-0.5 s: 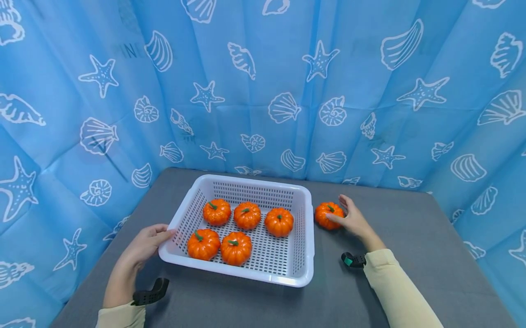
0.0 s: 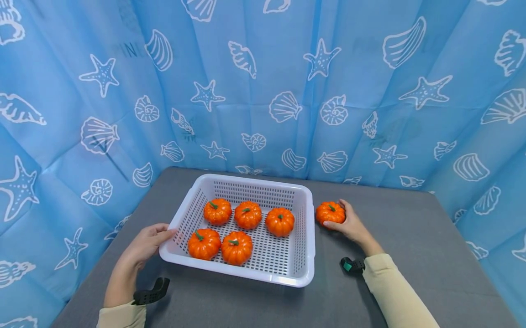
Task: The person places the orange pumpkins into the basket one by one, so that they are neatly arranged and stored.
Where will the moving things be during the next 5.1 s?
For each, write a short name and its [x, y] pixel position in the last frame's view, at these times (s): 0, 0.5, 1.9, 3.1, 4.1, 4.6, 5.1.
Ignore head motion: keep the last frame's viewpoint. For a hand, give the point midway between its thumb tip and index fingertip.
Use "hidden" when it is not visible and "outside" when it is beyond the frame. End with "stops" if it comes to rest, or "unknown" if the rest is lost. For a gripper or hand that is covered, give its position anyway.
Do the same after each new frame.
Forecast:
small orange pumpkin: [330, 215] [330, 214] [332, 192] [269, 222] [268, 253] [268, 256] [270, 257]
right hand: [338, 209] [336, 211] [335, 190] [271, 223] [267, 251] [269, 253] [274, 251]

